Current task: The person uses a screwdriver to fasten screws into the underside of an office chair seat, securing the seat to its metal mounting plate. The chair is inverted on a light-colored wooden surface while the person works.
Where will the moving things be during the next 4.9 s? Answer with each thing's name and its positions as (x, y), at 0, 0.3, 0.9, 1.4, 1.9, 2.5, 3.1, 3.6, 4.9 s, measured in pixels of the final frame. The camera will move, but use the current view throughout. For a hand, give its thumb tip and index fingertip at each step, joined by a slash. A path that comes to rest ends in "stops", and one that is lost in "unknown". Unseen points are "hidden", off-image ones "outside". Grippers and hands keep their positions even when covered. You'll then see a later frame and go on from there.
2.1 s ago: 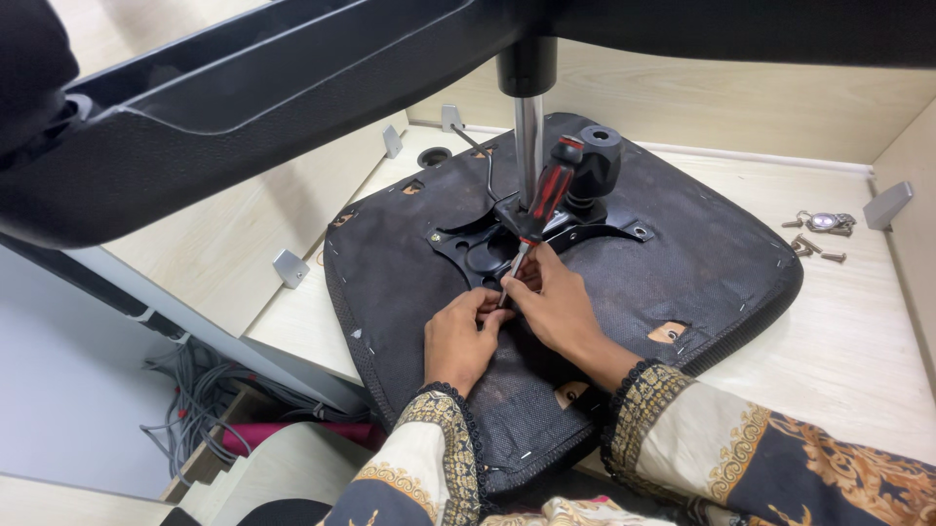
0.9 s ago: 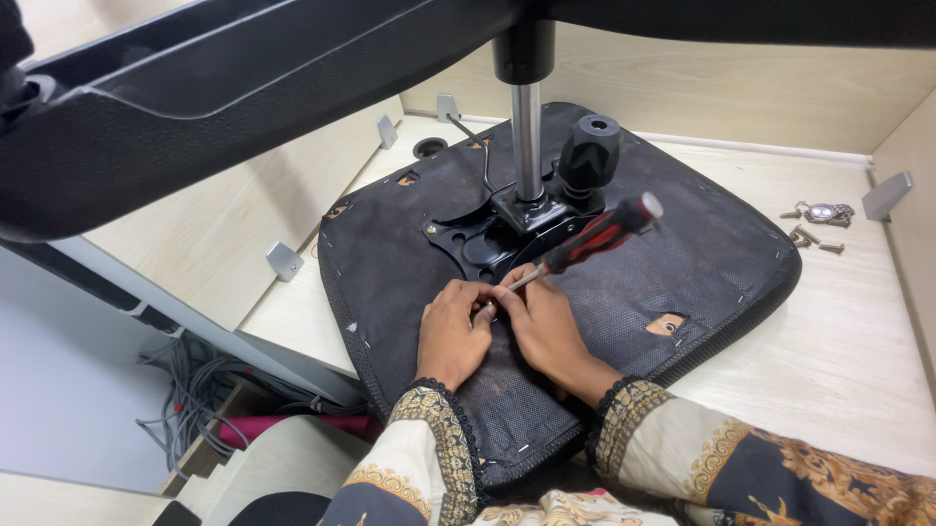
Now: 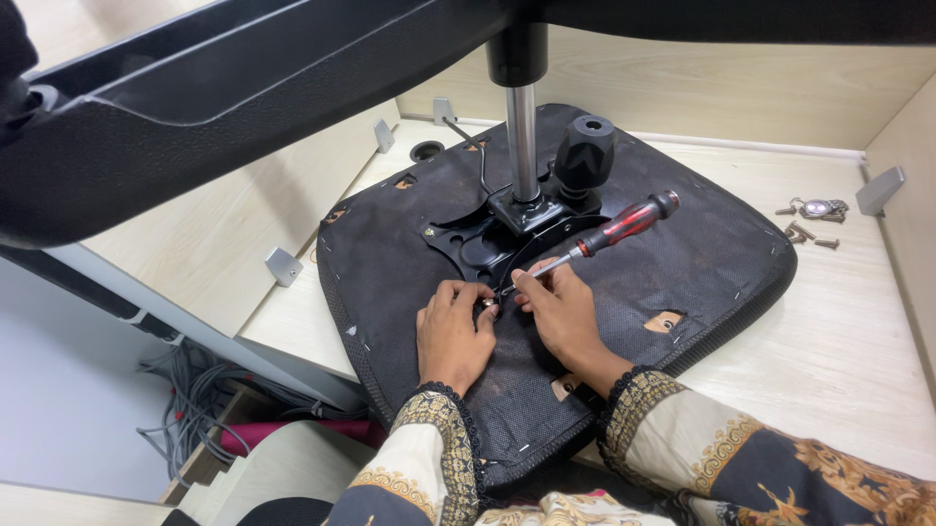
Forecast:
red and black screwdriver: (591, 244) (575, 238) stops

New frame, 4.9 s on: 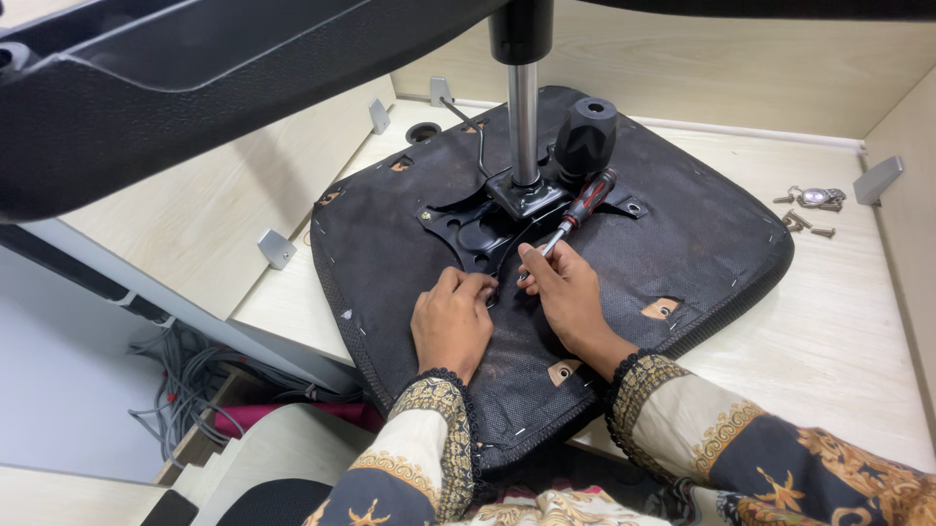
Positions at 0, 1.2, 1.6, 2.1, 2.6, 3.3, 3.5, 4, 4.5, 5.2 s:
left hand: (487, 289)/(489, 283) (487, 285)/(469, 290) (495, 297)/(482, 294) (482, 289)/(493, 266) (490, 291)/(486, 288) (500, 298)/(482, 285) (495, 299)/(491, 283) (487, 294)/(489, 285) (491, 294)/(493, 278) (490, 291)/(481, 286)

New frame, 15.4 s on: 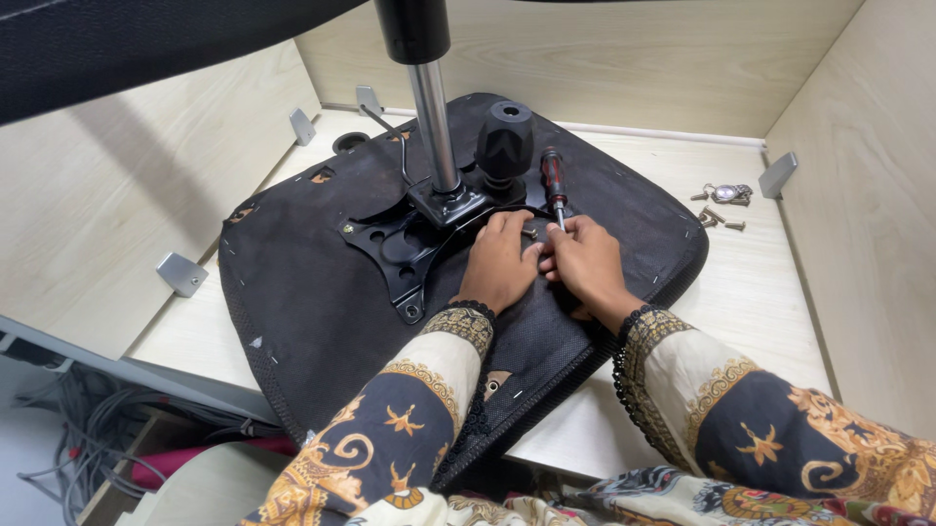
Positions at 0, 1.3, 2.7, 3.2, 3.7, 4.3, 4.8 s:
red and black screwdriver: (556, 194) (423, 194) (357, 164) (334, 160) (338, 155) (340, 152) (348, 157)
left hand: (536, 247)/(528, 213) (349, 249)/(359, 226) (356, 235)/(314, 205) (356, 233)/(321, 208) (358, 227)/(327, 218) (355, 228)/(335, 217) (357, 232)/(339, 220)
right hand: (553, 226)/(554, 233) (419, 183)/(448, 164) (341, 148)/(373, 146) (303, 107)/(334, 106) (324, 121)/(328, 95) (309, 117)/(351, 110) (367, 137)/(327, 123)

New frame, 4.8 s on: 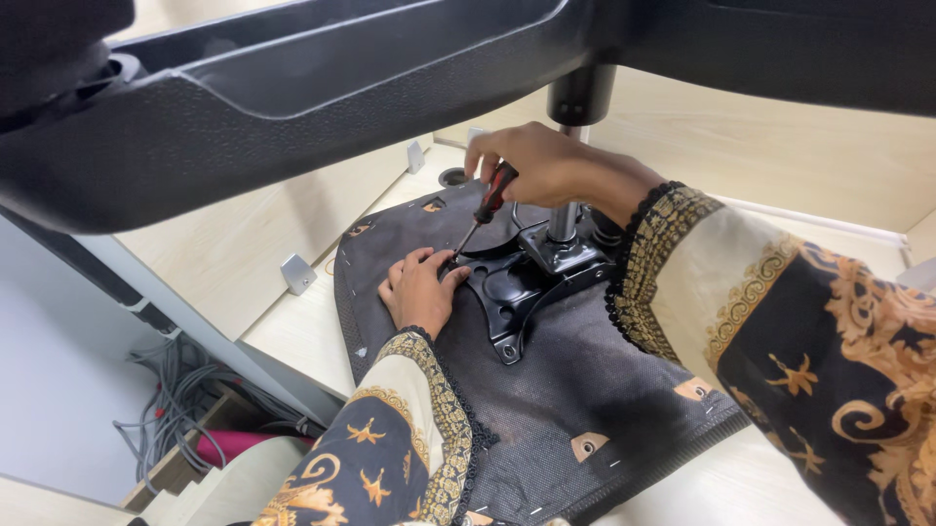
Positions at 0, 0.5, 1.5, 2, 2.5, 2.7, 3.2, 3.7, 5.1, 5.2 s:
red and black screwdriver: (487, 207) (481, 211) (469, 209) (474, 208) (463, 207) (452, 207) (466, 194) (458, 201) (450, 216) (454, 219)
right hand: (510, 193)/(475, 175) (481, 202)/(486, 185) (468, 194)/(491, 184) (468, 192)/(492, 174) (463, 195)/(474, 177) (450, 212)/(450, 191) (429, 157)/(472, 159) (434, 156)/(461, 154) (420, 161)/(448, 167) (428, 162)/(453, 158)

